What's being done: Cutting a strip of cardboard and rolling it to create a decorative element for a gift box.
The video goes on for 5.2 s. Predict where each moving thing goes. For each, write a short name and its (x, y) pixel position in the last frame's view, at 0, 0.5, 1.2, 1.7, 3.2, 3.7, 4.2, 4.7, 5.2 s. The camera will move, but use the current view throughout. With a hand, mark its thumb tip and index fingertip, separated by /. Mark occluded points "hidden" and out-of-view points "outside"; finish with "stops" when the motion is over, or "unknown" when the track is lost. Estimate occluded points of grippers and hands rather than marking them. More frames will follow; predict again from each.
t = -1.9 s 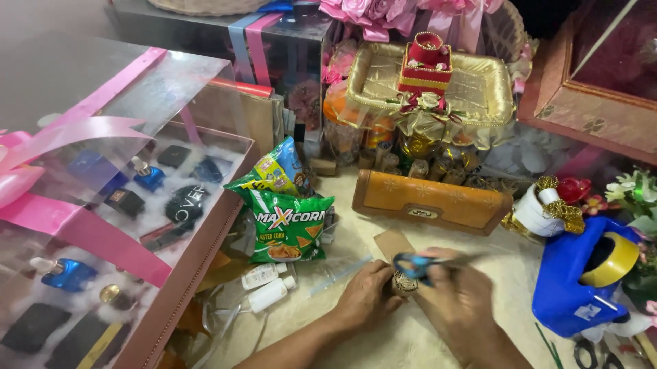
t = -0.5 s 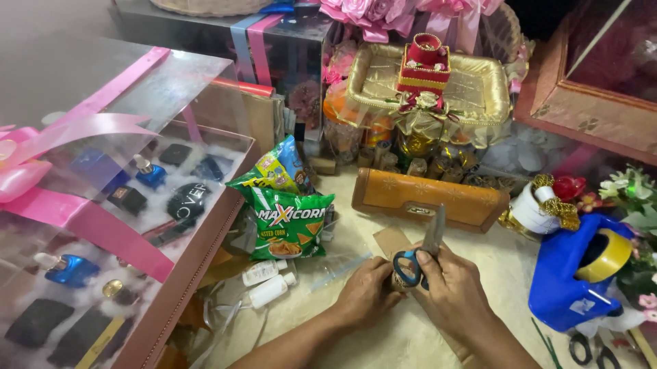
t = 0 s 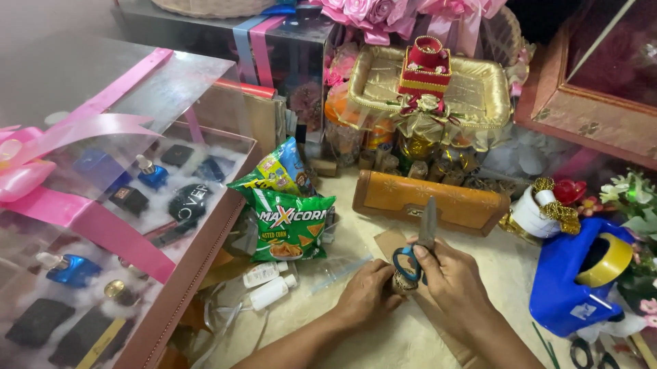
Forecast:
blue and black scissors: (420, 247) (474, 281) (480, 290) stops
small cardboard roll: (402, 283) (401, 279) (370, 265) (364, 237) (351, 228) stops
long cardboard strip: (423, 297) (423, 297) (435, 302) (432, 298) (445, 341) (430, 346) (428, 343) (435, 339) (417, 356)
left hand: (398, 299)/(392, 285) (403, 294)/(407, 253) (389, 265)/(391, 244) (363, 238)/(359, 215) outside/(419, 345) outside outside outside outside
right hand: (420, 249)/(407, 244) (469, 281)/(473, 280) (427, 281)/(428, 269) (423, 306)/(430, 273) (434, 324)/(428, 332) (401, 364)/(402, 322) (427, 358)/(399, 326) (437, 340)/(402, 326) outside

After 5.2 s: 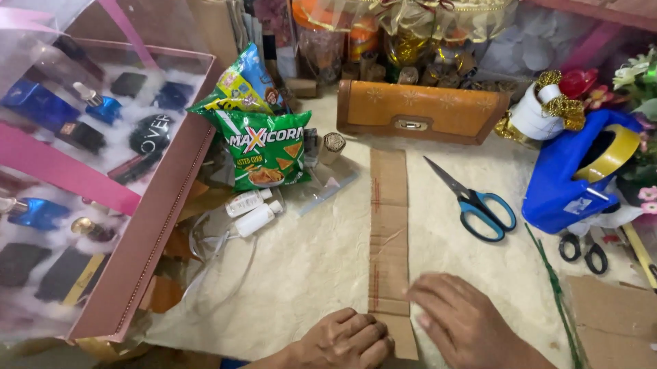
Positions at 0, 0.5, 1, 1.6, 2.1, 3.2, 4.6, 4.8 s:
long cardboard strip: (390, 253) (386, 242) (387, 249) (388, 248) (393, 243) (393, 242) (400, 231) (400, 230)
left hand: (393, 337)/(387, 340) (382, 346)/(388, 340) (379, 351)/(378, 354) (382, 344)/(376, 353) (386, 347)/(375, 355) (385, 333)/(386, 337) (379, 316)/(383, 311) (379, 310)/(382, 312)
right hand: (422, 313)/(406, 293) (405, 360)/(393, 335) (396, 360)/(400, 355) (397, 348)/(413, 344) (407, 339)/(414, 340) (398, 338)/(411, 337) (409, 312)/(409, 314) (409, 320)/(410, 309)

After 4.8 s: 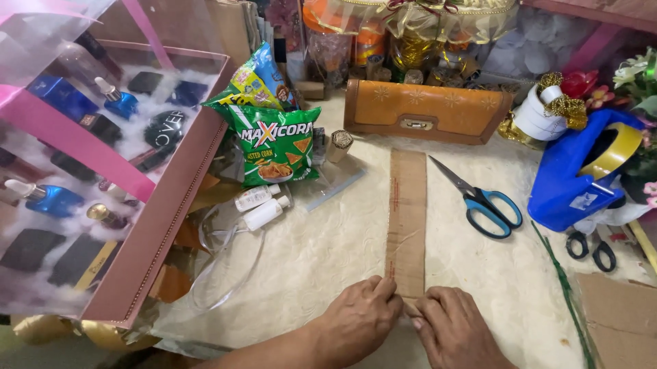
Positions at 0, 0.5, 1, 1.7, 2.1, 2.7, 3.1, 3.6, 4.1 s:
long cardboard strip: (407, 228) (401, 226) (402, 225) (397, 223) (393, 218) (409, 236) (412, 229) (405, 219) (408, 216)
left hand: (386, 307)/(389, 309) (406, 300)/(394, 306) (393, 298)/(396, 301) (409, 292)/(397, 291) (404, 283)/(395, 285) (417, 309)/(407, 309) (424, 296)/(412, 287) (417, 296)/(418, 271) (416, 267)/(408, 264)
right hand: (417, 317)/(418, 306) (419, 307)/(421, 310) (418, 296)/(425, 306) (427, 323)/(422, 295) (422, 295)/(418, 285) (435, 320)/(433, 306) (436, 304)/(424, 283) (427, 281)/(414, 262) (433, 287)/(432, 266)

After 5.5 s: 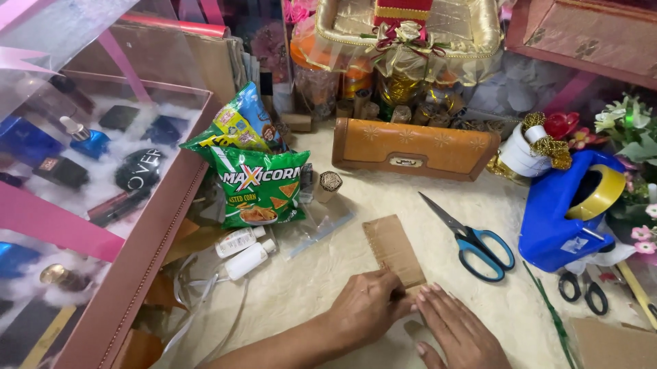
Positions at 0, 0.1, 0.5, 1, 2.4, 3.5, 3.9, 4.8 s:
long cardboard strip: (396, 256) (395, 255) (389, 248) (382, 242) (388, 258) (406, 244) (405, 249) (388, 247)
left hand: (415, 302)/(396, 298) (411, 290)/(392, 293) (376, 252)/(374, 251) (390, 273)/(392, 251) (380, 273)/(390, 252) (402, 262)/(402, 209) (418, 270)/(413, 263) (395, 265)/(397, 231)
right hand: (418, 343)/(420, 299) (413, 330)/(415, 288) (390, 292)/(393, 251) (388, 255)/(380, 224) (392, 264)/(376, 232) (399, 244)/(411, 234) (398, 269)/(405, 231) (390, 242)/(366, 211)

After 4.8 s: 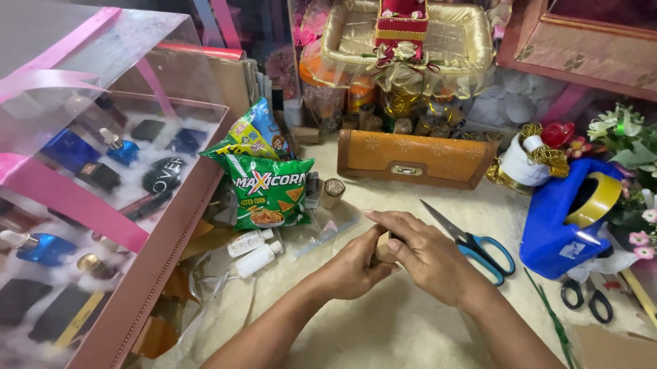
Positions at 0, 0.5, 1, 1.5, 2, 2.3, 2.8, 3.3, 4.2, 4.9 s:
blue and black scissors: (468, 241) (468, 241) (468, 241) (468, 241) (468, 241) (464, 242) (464, 241) (497, 246) (459, 278) (456, 275)
left hand: (394, 265)/(397, 234) (397, 257)/(407, 253) (396, 260)/(405, 265) (400, 259)/(403, 248) (400, 258)/(400, 246) (397, 256)/(395, 233) (398, 255)/(394, 229) (391, 259)/(395, 230) (398, 255)/(387, 221) (396, 258)/(392, 222)
right hand: (387, 240)/(366, 212) (393, 245)/(370, 221) (389, 249)/(369, 230) outside/(444, 355) outside/(394, 360) (487, 250)/(477, 240) (491, 264)/(483, 240) (510, 271)/(518, 251) (473, 299)/(484, 273) (469, 298)/(487, 284)

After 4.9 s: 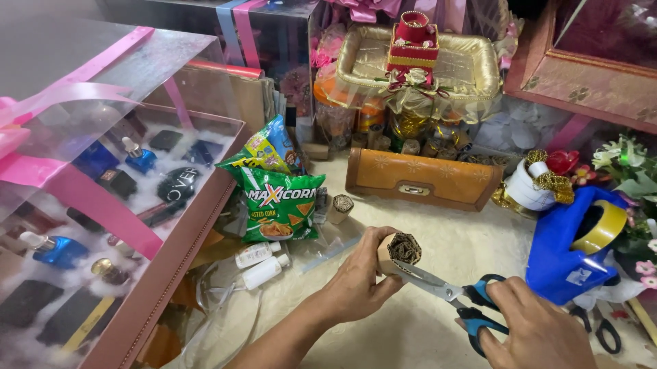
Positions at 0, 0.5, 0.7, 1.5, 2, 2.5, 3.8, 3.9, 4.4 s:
blue and black scissors: (460, 296) (457, 295) (452, 291) (472, 282) (455, 290) (442, 295) (436, 297) (436, 297) (429, 302)
long cardboard strip: (398, 253) (395, 249) (396, 249) (408, 226) (385, 229) (379, 226) (379, 230) (379, 230) (378, 241)
left hand: (402, 275)/(399, 239) (399, 269)/(394, 230) (396, 270)/(392, 228) (387, 239)/(367, 220) (382, 242)/(389, 230) (388, 248)/(388, 228) (392, 257)/(387, 230) (393, 255)/(389, 229) (388, 248)/(389, 233)
right hand: (473, 320)/(491, 306) (477, 329)/(484, 300) (459, 321)/(485, 309) (466, 307)/(483, 309) (451, 314)/(473, 314) (438, 321)/(435, 319) (425, 319)/(454, 328) (428, 320)/(457, 330) (417, 325)/(432, 329)

